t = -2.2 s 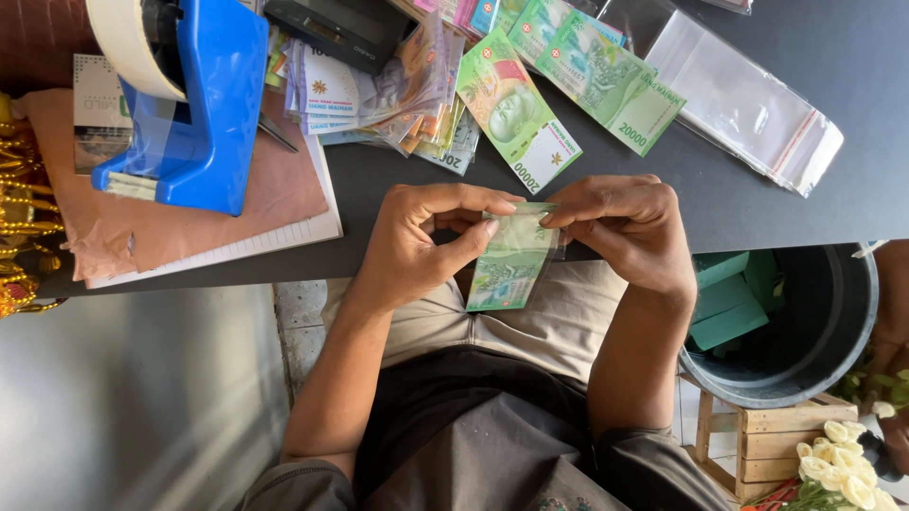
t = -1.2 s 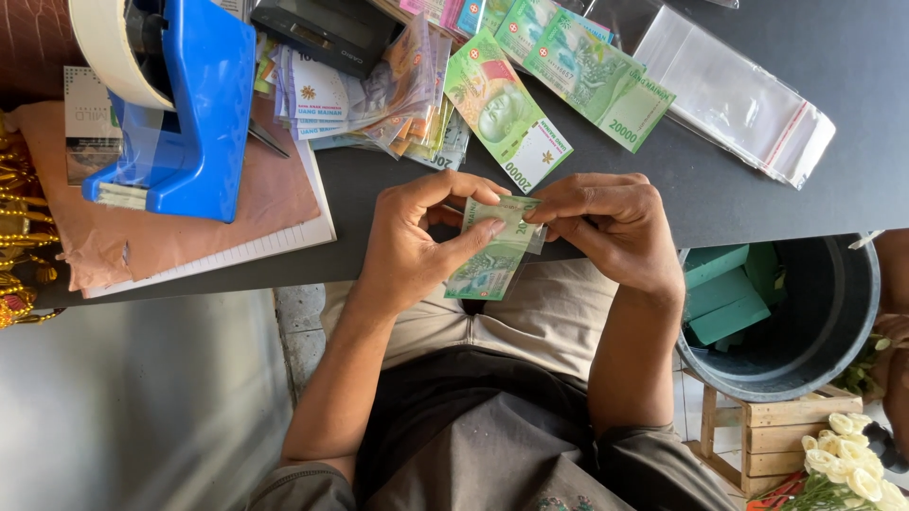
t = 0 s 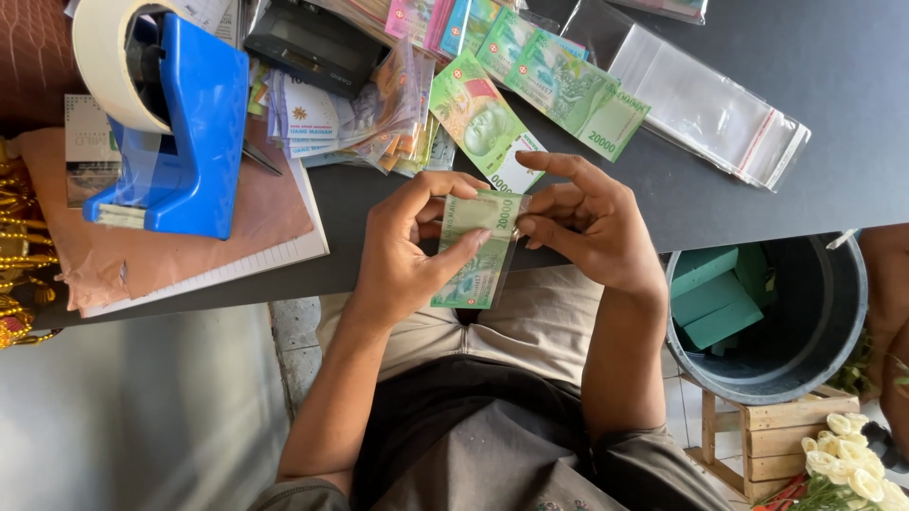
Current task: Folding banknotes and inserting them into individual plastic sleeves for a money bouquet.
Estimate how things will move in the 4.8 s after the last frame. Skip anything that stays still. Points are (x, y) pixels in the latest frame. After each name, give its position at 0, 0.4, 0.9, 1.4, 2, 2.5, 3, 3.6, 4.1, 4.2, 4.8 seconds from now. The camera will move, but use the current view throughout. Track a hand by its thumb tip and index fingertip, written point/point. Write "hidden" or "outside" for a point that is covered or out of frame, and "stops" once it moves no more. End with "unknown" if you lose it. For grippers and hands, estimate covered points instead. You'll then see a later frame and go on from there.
green banknote in clear sleeve: (476, 251) (489, 253) (490, 254) (508, 259) (509, 259) (335, 153) (350, 144) (337, 114) (312, 113) (313, 110) (323, 103)
left hand: (485, 234)/(475, 195) (483, 229)/(487, 205) (476, 223)/(493, 210) (493, 238)/(493, 241) (484, 234)/(497, 222) (296, 141)/(300, 115) (339, 155)/(364, 145) (363, 145)/(375, 133) (361, 139)/(389, 121) (352, 144)/(380, 126) (405, 180)/(374, 120)
right hand: (522, 228)/(524, 164) (519, 234)/(523, 183) (532, 218)/(531, 212) (545, 224)/(548, 217) (563, 219)/(556, 208) (571, 214)/(557, 201) (558, 205)/(544, 193) (568, 205)/(551, 197) stops

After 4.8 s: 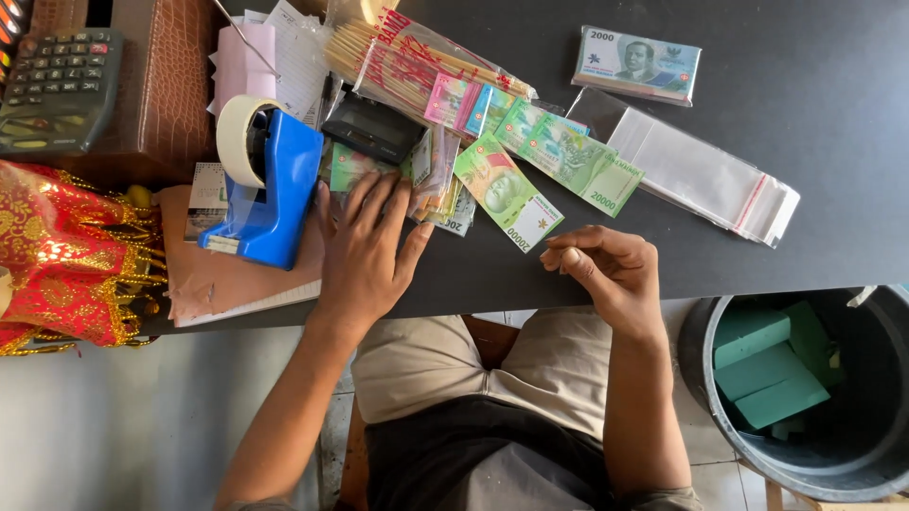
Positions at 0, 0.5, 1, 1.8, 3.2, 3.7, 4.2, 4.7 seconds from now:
green 20000 banknote: (507, 193) (507, 193) (507, 193) (507, 193) (507, 193) (507, 193) (507, 193) (516, 263)
clear plastic sleeve: hidden hidden hidden (684, 163) (837, 215) (550, 351) (477, 270) (450, 283)
left hand: (430, 228)/(409, 183) (428, 228)/(415, 184) (420, 227)/(395, 181) (414, 220)/(398, 190) (411, 229)/(379, 184) (548, 366)/(557, 310) (474, 261)/(463, 235) (435, 247)/(419, 219)
right hand: (560, 251)/(549, 247) (557, 247)/(545, 248) (594, 211)/(593, 203) (754, 200)/(774, 183) outside (561, 366)/(579, 317) (520, 250)/(546, 190) (537, 306)/(538, 288)

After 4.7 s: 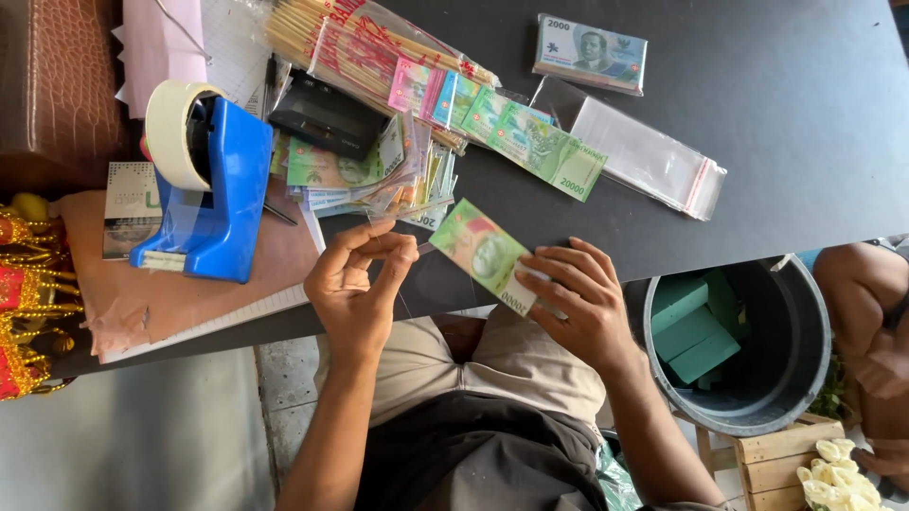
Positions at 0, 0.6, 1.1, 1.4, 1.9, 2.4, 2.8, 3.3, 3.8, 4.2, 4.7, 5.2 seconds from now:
green 20000 banknote: (489, 257) (570, 218) (557, 260) (557, 264) (560, 233) (564, 257) (555, 269) (571, 270) (591, 255) (571, 220) (560, 223) (536, 232)
clear plastic sleeve: (433, 284) (446, 270) (446, 260) (450, 260) (448, 264) (453, 267) (448, 268) (453, 277) (451, 294) (460, 304) (456, 303) (452, 307)
left hand: (415, 248)/(394, 219) (437, 260)/(415, 220) (438, 257)/(423, 224) (438, 257)/(425, 225) (438, 257)/(423, 227) (440, 258)/(427, 226) (443, 260)/(429, 228) (445, 271)/(432, 233) (448, 278)/(439, 240) (450, 275)/(442, 238) (440, 274)/(437, 238) (446, 279)/(440, 239)
right hand: (518, 299)/(518, 281) (613, 223)/(613, 215) (592, 249)/(602, 255) (597, 251)/(603, 262) (593, 239)/(604, 238) (605, 274)/(620, 270) (594, 298)/(607, 290) (605, 287)/(614, 275) (600, 253)/(628, 253) (593, 220)/(613, 219) (582, 222)/(595, 226) (559, 225)/(569, 218)

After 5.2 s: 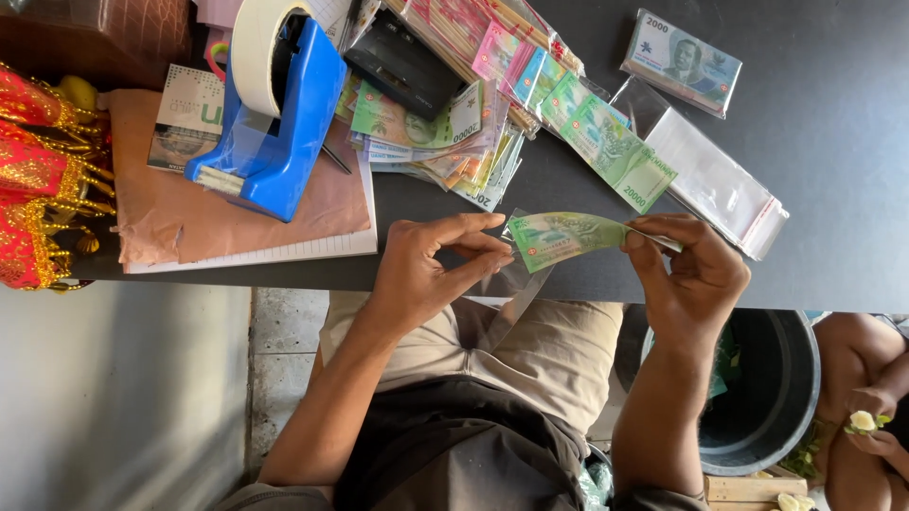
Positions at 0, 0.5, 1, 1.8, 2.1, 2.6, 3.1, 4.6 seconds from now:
green 20000 banknote: (594, 233) (591, 231) (564, 234) (566, 229) (538, 250) (523, 249) (511, 257) (501, 262)
left hand: (505, 262)/(510, 218) (509, 266)/(514, 223) (507, 262)/(511, 220) (522, 246)/(518, 226) (514, 250)/(514, 229) (505, 250)/(505, 229) stops
right hand: (629, 231)/(641, 226) (629, 216)/(635, 208) (603, 216)/(606, 204) (522, 241)/(562, 186) (531, 245)/(565, 182) (519, 259)/(560, 184) (516, 258)/(555, 187) (520, 246)/(546, 192)

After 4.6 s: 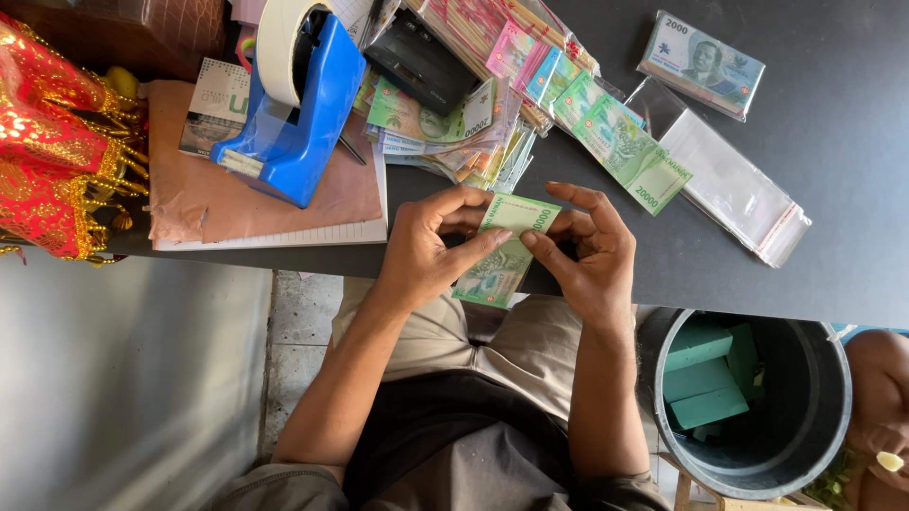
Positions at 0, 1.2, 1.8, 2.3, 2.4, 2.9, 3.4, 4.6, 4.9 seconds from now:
green 20000 banknote: (506, 251) (514, 240) (520, 239) (513, 237) (513, 236) (511, 229) (506, 250) (497, 273) (500, 276)

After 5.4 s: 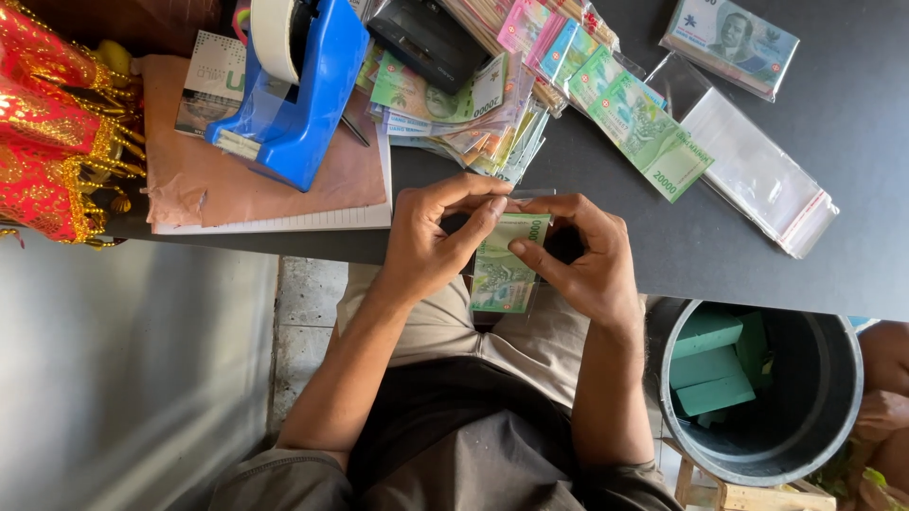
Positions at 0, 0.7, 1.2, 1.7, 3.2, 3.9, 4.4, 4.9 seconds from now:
green 20000 banknote: (508, 261) (492, 263) (496, 266) (494, 264) (503, 264) (524, 262) stops
clear plastic sleeve: (508, 258) (492, 261) (496, 264) (494, 262) (503, 263) (524, 258) stops
left hand: (503, 200)/(516, 183) (497, 200)/(515, 186) (502, 202)/(518, 189) (501, 203)/(519, 188) (499, 210)/(513, 177) (522, 231)/(538, 204) (523, 236)/(535, 198) (523, 241)/(532, 192)
right hand: (513, 245)/(525, 212) (505, 245)/(512, 223) (507, 257)/(512, 229) (505, 245)/(504, 225) (513, 223)/(514, 211) (530, 220)/(538, 207) (522, 232)/(534, 208) (524, 235)/(534, 214)

